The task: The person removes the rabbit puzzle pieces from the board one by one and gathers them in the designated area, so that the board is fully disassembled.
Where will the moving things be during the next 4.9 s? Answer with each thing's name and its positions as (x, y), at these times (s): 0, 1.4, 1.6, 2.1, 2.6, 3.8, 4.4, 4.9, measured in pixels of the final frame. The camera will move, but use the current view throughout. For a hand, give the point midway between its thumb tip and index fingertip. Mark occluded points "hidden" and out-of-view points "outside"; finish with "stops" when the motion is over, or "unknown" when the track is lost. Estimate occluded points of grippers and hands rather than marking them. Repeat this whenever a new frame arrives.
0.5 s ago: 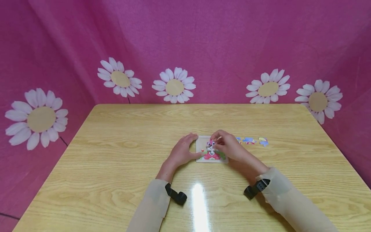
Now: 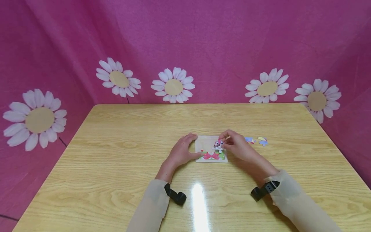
rabbit face puzzle piece: (219, 146) (247, 151) (250, 151) (252, 151) (252, 151) hidden hidden hidden
right hand: (222, 141) (248, 145) (251, 146) (253, 146) (253, 146) (227, 145) (218, 146) (218, 145)

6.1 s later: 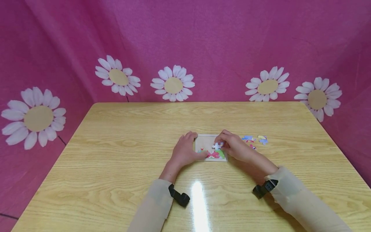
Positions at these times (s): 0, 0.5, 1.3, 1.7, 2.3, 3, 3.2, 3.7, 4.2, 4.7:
pale blue puzzle piece: (217, 146) (217, 146) (219, 146) (226, 146) (242, 147) (259, 149) (263, 149) stops
right hand: (219, 143) (219, 144) (220, 142) (227, 142) (242, 143) (259, 144) (263, 144) stops

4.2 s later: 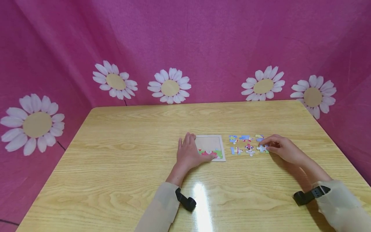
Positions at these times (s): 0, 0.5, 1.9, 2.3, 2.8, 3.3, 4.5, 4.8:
right hand: (262, 144) (262, 144) (209, 148) (204, 151) (204, 151) (205, 152) (204, 148) (204, 148)

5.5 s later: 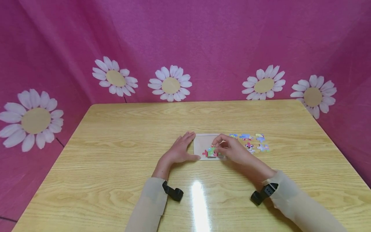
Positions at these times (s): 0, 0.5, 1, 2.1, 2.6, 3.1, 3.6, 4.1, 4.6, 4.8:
green and pink corner puzzle piece: (213, 153) (224, 155) (235, 159) (239, 162) stops
right hand: (215, 146) (227, 149) (236, 153) (240, 156) (231, 153) (216, 150) stops

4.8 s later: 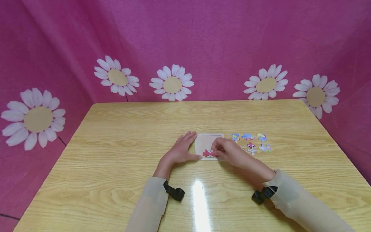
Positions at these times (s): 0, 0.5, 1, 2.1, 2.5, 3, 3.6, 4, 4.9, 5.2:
pink rabbit dress puzzle piece: (210, 153) (215, 153) (229, 154) (253, 160) (255, 161) stops
right hand: (216, 150) (221, 150) (233, 151) (257, 155) (258, 157) (257, 157) (259, 157) (257, 155) (222, 150) (220, 150)

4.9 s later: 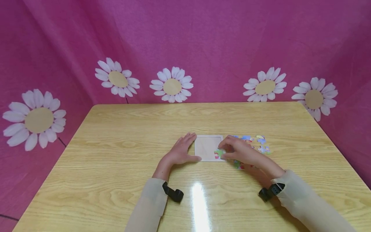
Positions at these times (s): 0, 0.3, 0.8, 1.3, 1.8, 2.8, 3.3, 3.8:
green and pink corner puzzle piece: (219, 154) (219, 154) (219, 153) (220, 154) (228, 153) (257, 157) (270, 161) (270, 162)
right hand: (221, 151) (219, 152) (221, 151) (222, 148) (231, 147) (258, 151) (270, 155) (270, 156)

